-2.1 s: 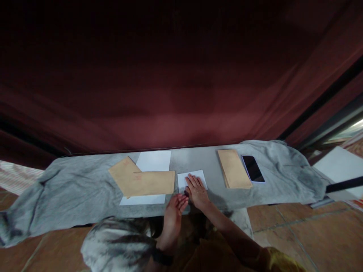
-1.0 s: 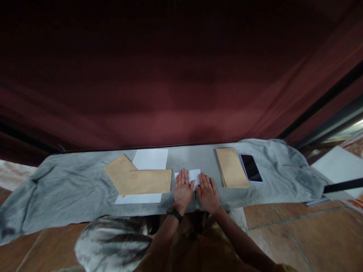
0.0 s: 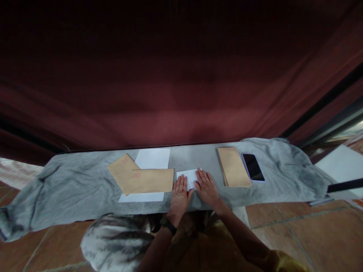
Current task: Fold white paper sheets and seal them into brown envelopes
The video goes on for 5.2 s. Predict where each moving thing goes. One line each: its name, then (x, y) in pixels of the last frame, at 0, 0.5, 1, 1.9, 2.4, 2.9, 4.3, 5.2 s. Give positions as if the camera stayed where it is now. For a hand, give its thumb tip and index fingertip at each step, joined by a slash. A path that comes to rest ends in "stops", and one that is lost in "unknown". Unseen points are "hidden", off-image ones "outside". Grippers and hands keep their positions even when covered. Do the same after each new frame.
folded white paper: (190, 179) (190, 179) (194, 183) (195, 180) (195, 182) (197, 181) (196, 184) (193, 185)
left hand: (190, 190)/(186, 179) (180, 193)/(187, 186) (182, 177)/(180, 174) (197, 186)/(193, 175) (194, 194)/(186, 181) (199, 188)/(195, 176) (199, 193)/(195, 181) (193, 205)/(190, 189)
right hand: (197, 184)/(196, 173) (199, 190)/(197, 181) (206, 172)/(204, 173) (197, 186)/(196, 175) (204, 186)/(206, 175) (205, 189)/(204, 178) (204, 187)/(204, 175) (199, 185)/(200, 175)

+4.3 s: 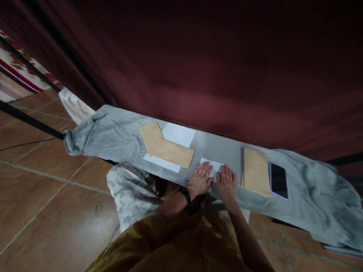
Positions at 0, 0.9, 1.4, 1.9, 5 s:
brown envelope: (173, 153) (173, 153) (172, 151) (171, 151) (185, 179)
left hand: (212, 179)/(212, 167) (204, 187)/(205, 172) (182, 166)/(175, 153) (181, 167)/(175, 154) (178, 186)/(189, 171)
right hand: (218, 176)/(222, 166) (215, 173)/(218, 164) (188, 158)/(188, 155) (185, 154)/(185, 154) (214, 174)/(212, 173)

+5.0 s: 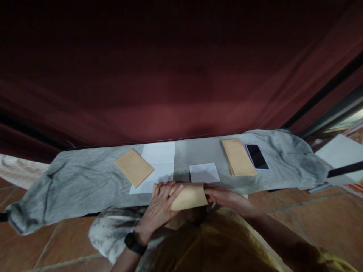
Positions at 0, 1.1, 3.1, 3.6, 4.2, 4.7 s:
folded white paper: (204, 174) (204, 163) (200, 171) (210, 166) hidden hidden
brown envelope: (180, 196) (168, 184) (183, 180) (188, 166) (194, 161) (193, 165)
left hand: (177, 206)/(182, 186) (168, 198)/(165, 175) (180, 193)/(180, 170) (175, 181)/(168, 175) (195, 174)/(194, 173) unknown
right hand: (205, 178)/(204, 177) (215, 164)/(214, 166) (198, 178)/(196, 179) (204, 168)/(199, 170) (207, 172)/(204, 172) (206, 180)/(200, 175)

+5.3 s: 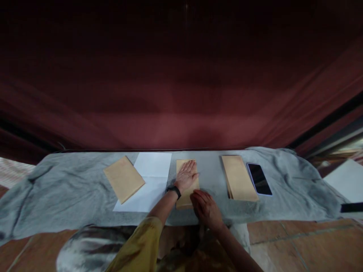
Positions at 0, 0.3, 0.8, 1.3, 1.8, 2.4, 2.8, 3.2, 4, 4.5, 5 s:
left hand: (197, 174)/(196, 164) (198, 182)/(198, 171) (195, 196)/(198, 186) (188, 210)/(191, 200) (186, 205)/(190, 201) (187, 207)/(191, 200) (187, 206)/(191, 201) (186, 205)/(190, 201) (185, 205)/(190, 201) (188, 215)/(192, 201) (192, 219)/(186, 202)
right hand: (196, 203)/(192, 195) (198, 204)/(192, 196) (201, 202)/(194, 196) (193, 186)/(188, 177) (196, 183)/(191, 177) (198, 214)/(191, 202) (189, 188)/(184, 180) (189, 181)/(187, 170) (192, 222)/(186, 208) (193, 221)/(189, 205) (198, 217)/(195, 201)

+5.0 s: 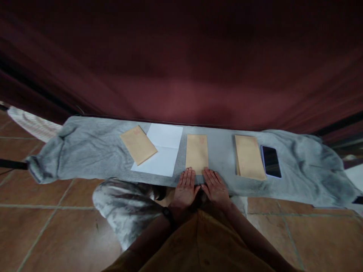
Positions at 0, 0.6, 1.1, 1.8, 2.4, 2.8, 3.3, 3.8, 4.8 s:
brown envelope: (197, 154) (196, 154) (196, 154) (196, 155) (210, 147) (202, 156) stops
left hand: (198, 186)/(194, 172) (207, 162)/(207, 151) (206, 155)/(208, 147) (190, 171)/(187, 160) (205, 165)/(202, 157) (193, 171)/(194, 161) (205, 169)/(208, 160) (210, 148)/(209, 138) (207, 187)/(209, 173)
right hand: (203, 185)/(202, 172) (203, 185)/(202, 172) (202, 185)/(203, 172) (201, 182)/(202, 171) (211, 166)/(205, 165) (205, 175)/(198, 180) (205, 184)/(202, 174) (205, 184)/(202, 172) (210, 183)/(205, 175)

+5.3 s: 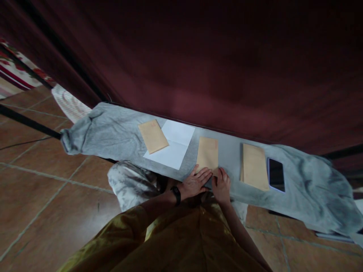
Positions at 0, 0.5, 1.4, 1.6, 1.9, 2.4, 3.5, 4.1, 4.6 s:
brown envelope: (207, 156) (208, 158) (208, 155) (207, 155) (208, 154) (211, 154) (259, 165) (256, 166) (256, 166)
left hand: (208, 191)/(212, 176) (208, 191)/(211, 175) (206, 189)/(208, 175) (205, 187)/(209, 174) (198, 179)/(205, 172) (197, 170)/(203, 169) (181, 169)/(185, 164) (176, 163)/(176, 159) (187, 165)/(189, 160)
right hand: (215, 178)/(217, 169) (217, 174)/(216, 170) (204, 162)/(202, 154) (207, 153)/(208, 146) (212, 163)/(213, 154) (216, 174)/(211, 177) (258, 176)/(256, 182) (234, 179)/(230, 180) (205, 167)/(201, 169)

